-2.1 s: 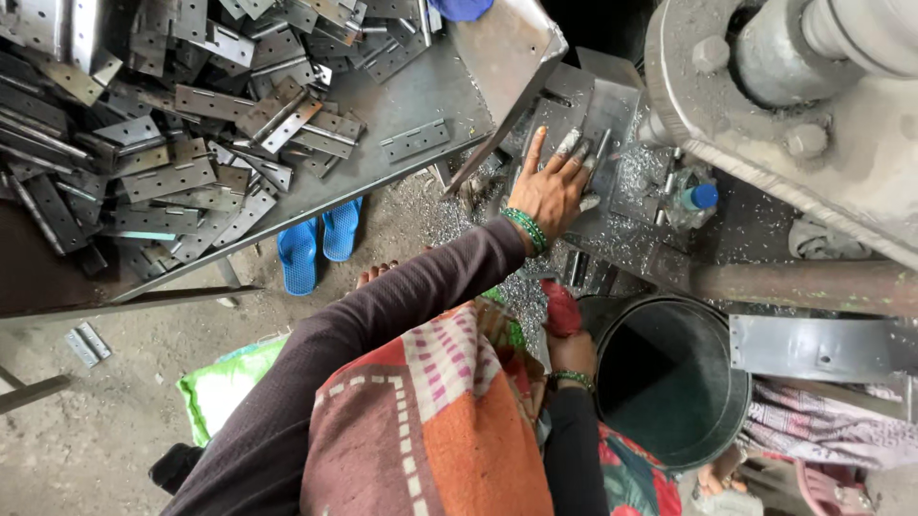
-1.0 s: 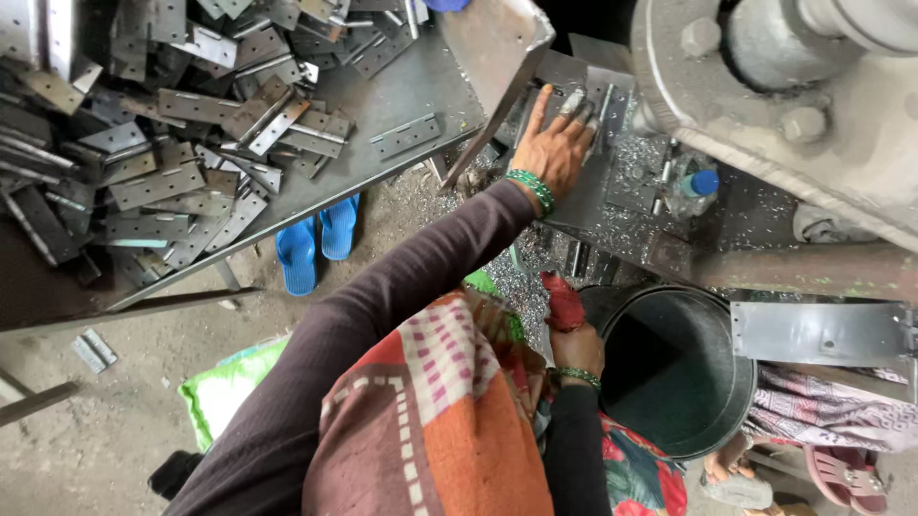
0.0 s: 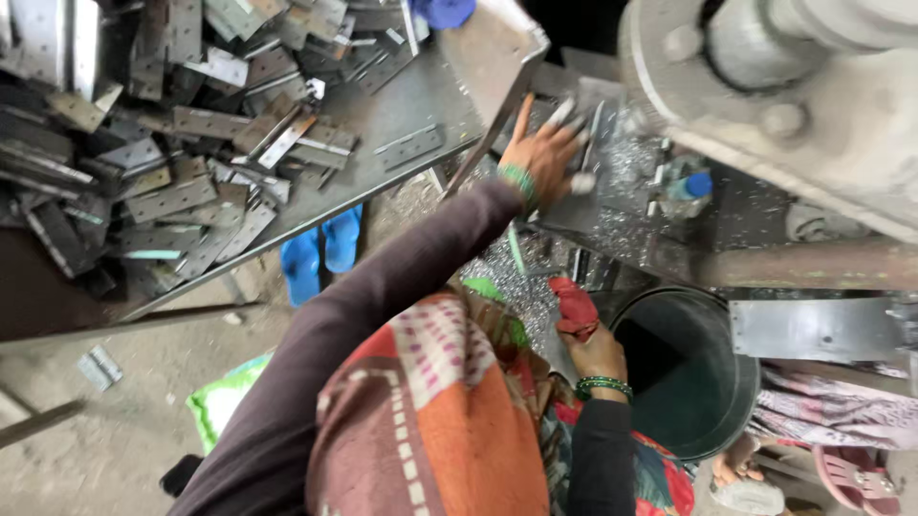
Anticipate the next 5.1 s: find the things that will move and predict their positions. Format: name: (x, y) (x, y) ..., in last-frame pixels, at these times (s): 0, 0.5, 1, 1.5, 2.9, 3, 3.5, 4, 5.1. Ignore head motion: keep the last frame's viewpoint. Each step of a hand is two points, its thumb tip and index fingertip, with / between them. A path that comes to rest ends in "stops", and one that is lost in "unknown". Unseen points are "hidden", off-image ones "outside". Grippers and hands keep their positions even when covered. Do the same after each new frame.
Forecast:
steel hinge: (587, 139) (569, 245) (580, 186) (578, 163) (582, 155) (585, 151) (586, 139) (591, 126) hidden
steel hinge: (285, 139) (285, 139) (285, 139) (285, 139) (285, 139) (285, 139) (285, 139) (285, 139) (312, 137)
left hand: (585, 182)/(586, 133) (557, 238)/(584, 228) (572, 229)/(584, 193) (575, 200)/(574, 162) (569, 196)/(572, 167) (574, 194)/(575, 157) (563, 188)/(575, 157) (572, 181)/(583, 151) (351, 160)/(332, 119)
right hand: (561, 329)/(581, 324) (547, 321)/(569, 328) (547, 325)/(570, 334) (557, 325)/(575, 332) (549, 325)/(566, 333) (557, 327)/(572, 332) (549, 322)/(568, 330) (543, 321)/(561, 329) (557, 323)/(577, 321)

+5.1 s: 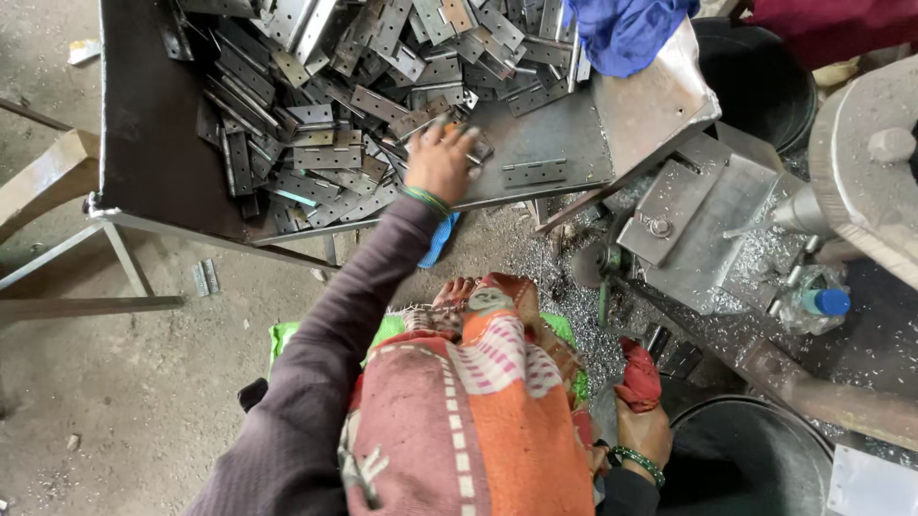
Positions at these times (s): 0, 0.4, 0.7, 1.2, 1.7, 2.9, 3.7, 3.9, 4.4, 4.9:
steel hinge: (456, 139) (457, 141) (550, 184) (683, 265) (696, 248) (710, 231) (722, 211) (722, 211) (731, 198) (713, 221)
left hand: (476, 169)/(474, 129) (463, 160)/(472, 154) (541, 194)/(561, 189) (630, 277)/(658, 275) (683, 290)/(691, 240) (674, 265)/(697, 239) (682, 254)/(700, 232) (685, 253)/(704, 228) (709, 244)/(720, 211) (677, 322)/(692, 253)
right hand: (617, 392)/(640, 398) (615, 393)/(636, 398) (614, 392)/(632, 398) (615, 391)/(635, 394) (630, 408)/(648, 410) (632, 403)/(654, 408) (615, 386)/(627, 405) (627, 395)/(641, 404) (614, 392)/(627, 407) (620, 398)/(642, 402)

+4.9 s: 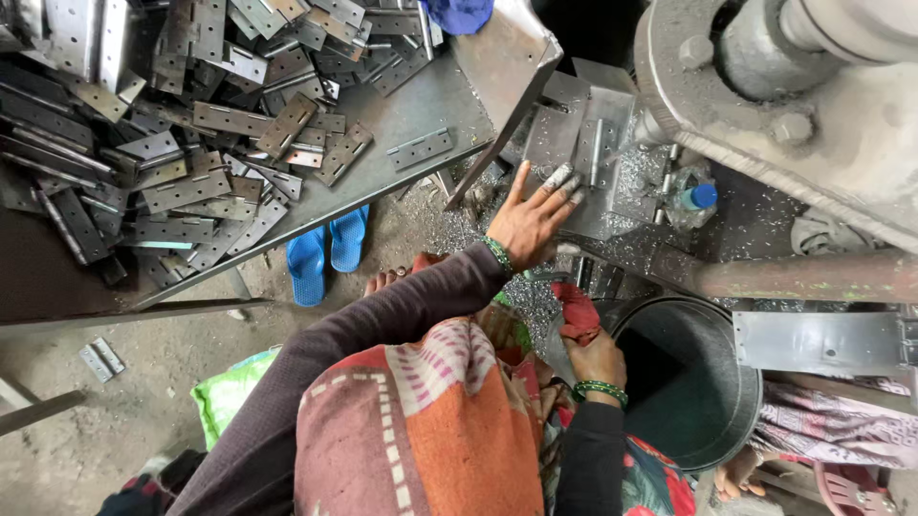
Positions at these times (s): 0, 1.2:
steel hinge: (590, 153) (604, 187)
left hand: (587, 253)/(583, 186) (608, 210)/(604, 184)

